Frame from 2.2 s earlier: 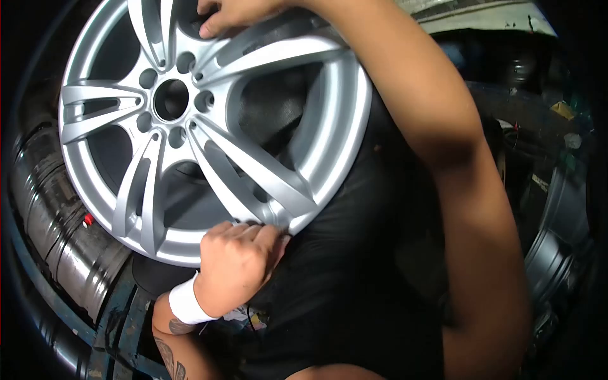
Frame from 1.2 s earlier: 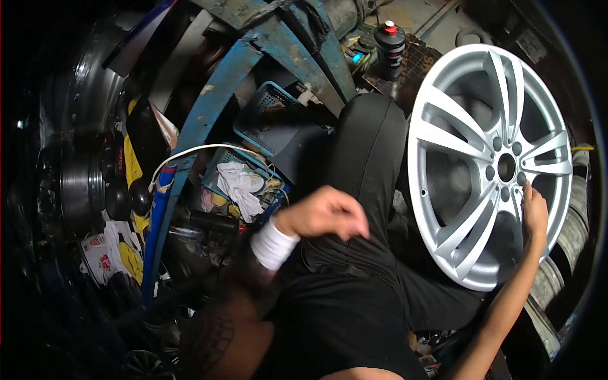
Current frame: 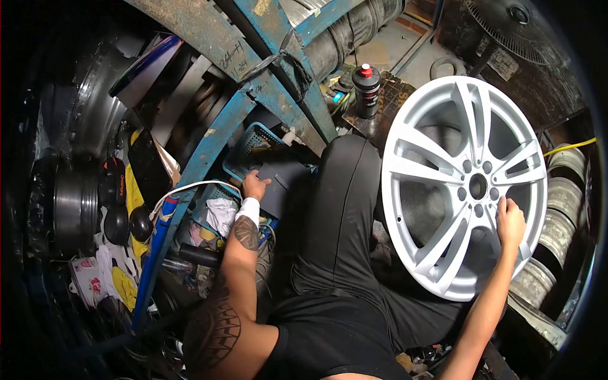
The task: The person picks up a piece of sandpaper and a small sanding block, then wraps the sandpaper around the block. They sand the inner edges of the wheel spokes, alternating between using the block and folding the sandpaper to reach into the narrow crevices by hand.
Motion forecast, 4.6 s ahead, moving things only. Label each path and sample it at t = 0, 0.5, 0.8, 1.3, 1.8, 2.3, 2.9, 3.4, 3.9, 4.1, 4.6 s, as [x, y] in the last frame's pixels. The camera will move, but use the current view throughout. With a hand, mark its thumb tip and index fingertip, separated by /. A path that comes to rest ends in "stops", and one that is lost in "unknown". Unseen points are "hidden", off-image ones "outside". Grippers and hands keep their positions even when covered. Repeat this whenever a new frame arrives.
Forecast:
gray sandpaper piece with yellow backing: hidden [242, 155] [280, 187] [505, 145] [495, 169] [493, 157] [473, 148] [462, 137] [450, 129] [448, 124] [463, 121]
left hand: [271, 180]/[256, 171] [253, 156]/[248, 155] [263, 173]/[272, 161] [506, 152]/[507, 148] [498, 167]/[504, 169] [498, 160]/[486, 163] [479, 150]/[479, 149] [469, 132]/[471, 134] [459, 121]/[462, 123] [456, 118]/[459, 120] [469, 121]/[472, 125]
right hand: [504, 197]/[504, 210] [505, 198]/[504, 209] [504, 201]/[504, 210] [508, 209]/[510, 199] [516, 248]/[516, 241] [342, 370]/[338, 367] [343, 359]/[340, 364] outside/[361, 377] outside outside [348, 290]/[343, 271]

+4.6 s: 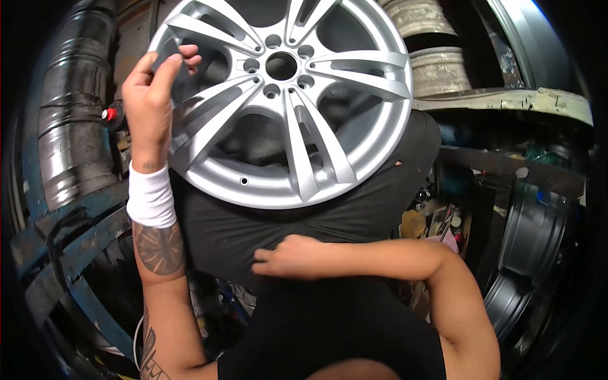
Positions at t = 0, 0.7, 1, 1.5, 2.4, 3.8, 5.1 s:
gray sandpaper piece with yellow backing: [171, 63] [181, 50] [212, 41] [213, 50] [267, 114] [267, 82] [226, 227]
gray sandpaper piece with printed yellow backing: hidden hidden hidden [328, 232] [278, 78] [299, 56] hidden
left hand: [174, 56]/[186, 52] [191, 44]/[197, 50] [220, 40]/[225, 49] [222, 47]/[224, 59] [282, 63]/[303, 66] [268, 43]/[290, 48] [215, 212]/[233, 198]
right hand: [283, 268]/[261, 263] [259, 344]/[252, 340] [285, 270]/[268, 264] [347, 277]/[332, 260] [338, 152]/[336, 107] [294, 94]/[294, 23] [380, 223]/[367, 211]

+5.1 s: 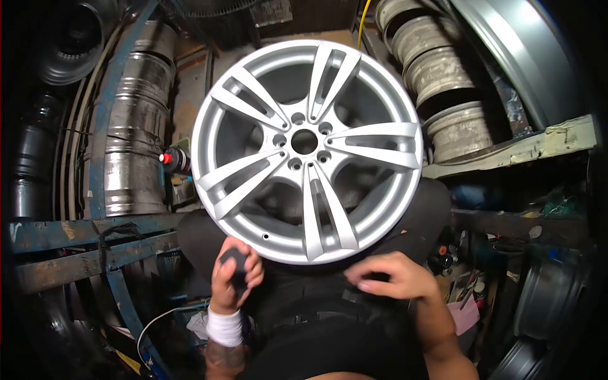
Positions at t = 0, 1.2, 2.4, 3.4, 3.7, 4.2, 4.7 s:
gray sandpaper piece with yellow backing: [234, 266] hidden hidden hidden [278, 186] [280, 159] [269, 181]
gray sandpaper piece with printed yellow backing: hidden hidden hidden [310, 144] [308, 153] [321, 161] [306, 160]
left hand: [226, 254]/[244, 248] [257, 379]/[266, 374] [267, 183]/[297, 169] [293, 146]/[296, 156] [296, 148]/[307, 165] [308, 153]/[308, 143] [294, 139]/[297, 143]
right hand: [362, 286]/[354, 275] [400, 352]/[400, 354] [308, 203]/[299, 184] [323, 138]/[314, 119] [317, 158]/[305, 137] [311, 145]/[313, 142] [312, 148]/[305, 142]

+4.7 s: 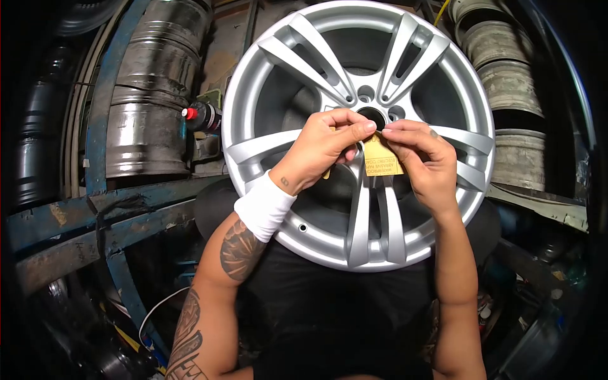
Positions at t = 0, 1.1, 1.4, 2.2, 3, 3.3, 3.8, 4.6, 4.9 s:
gray sandpaper piece with yellow backing: [328, 172] [330, 135] [340, 136] [343, 132] [339, 131] [339, 131] [340, 131] [336, 128] [331, 127]
gray sandpaper piece with printed yellow backing: [382, 156] [367, 199] [355, 192] [380, 160] [380, 159] [381, 161] [379, 156] [378, 145] [374, 142]
left hand: [372, 125]/[371, 130] [333, 92]/[330, 76] [350, 111]/[355, 95] [374, 132]/[375, 130] [377, 141]/[368, 137] [378, 144]/[368, 137] [376, 140]/[368, 135] [374, 138]/[367, 130] [370, 134]/[362, 126]
right hand: [392, 143]/[386, 133] [367, 173]/[358, 170] [355, 174]/[345, 168] [388, 135]/[380, 129] [388, 134]/[378, 134] [386, 134]/[378, 135] [387, 138]/[379, 134] [382, 145]/[385, 140] [380, 144]/[379, 142]

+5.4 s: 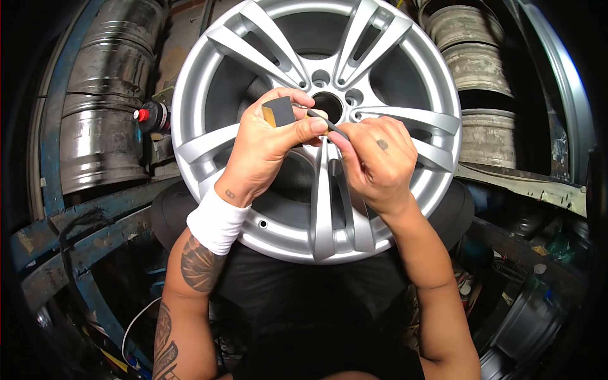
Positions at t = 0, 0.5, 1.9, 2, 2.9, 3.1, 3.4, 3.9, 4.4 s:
gray sandpaper piece with yellow backing: [278, 112] [279, 115] [276, 130] [275, 131] [269, 120] [273, 118] [277, 116] [284, 113] [324, 167]
gray sandpaper piece with printed yellow backing: [328, 124] [329, 129] [330, 139] [329, 139] [328, 134] [330, 131] [330, 131] [335, 133] [370, 206]
left hand: [320, 120]/[309, 102] [322, 126]/[311, 92] [325, 142]/[315, 118] [325, 142]/[315, 118] [317, 128]/[303, 103] [316, 126]/[303, 100] [320, 118]/[304, 97] [322, 119]/[310, 100] [363, 196]/[364, 154]
right hand: [329, 137]/[342, 130] [338, 145]/[340, 132] [332, 147]/[331, 144] [334, 143]/[332, 141] [333, 145]/[336, 138] [335, 141]/[334, 133] [338, 143]/[337, 136] [335, 146]/[338, 129] [371, 206]/[369, 194]

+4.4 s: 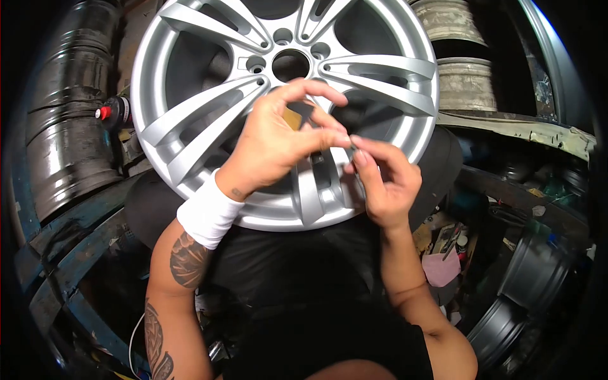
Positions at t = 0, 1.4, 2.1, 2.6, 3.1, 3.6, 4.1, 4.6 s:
gray sandpaper piece with yellow backing: [296, 116] [294, 167] [305, 152] [302, 161] [300, 161] [305, 159] stops
gray sandpaper piece with printed yellow backing: [354, 152] [349, 219] [344, 213] [344, 222] [342, 220] [354, 218] [354, 214] [345, 220]
left hand: [346, 140]/[340, 98] [307, 184]/[312, 152] [315, 163]/[311, 141] [306, 170]/[313, 155] [306, 166]/[313, 156] [307, 163]/[316, 149] stops
right hand: [355, 154]/[351, 140] [341, 220]/[351, 221] [340, 222]/[348, 219] [337, 226]/[344, 223] [340, 222]/[349, 222] [344, 217]/[353, 219] [344, 219]/[352, 218] [342, 223]/[350, 221]

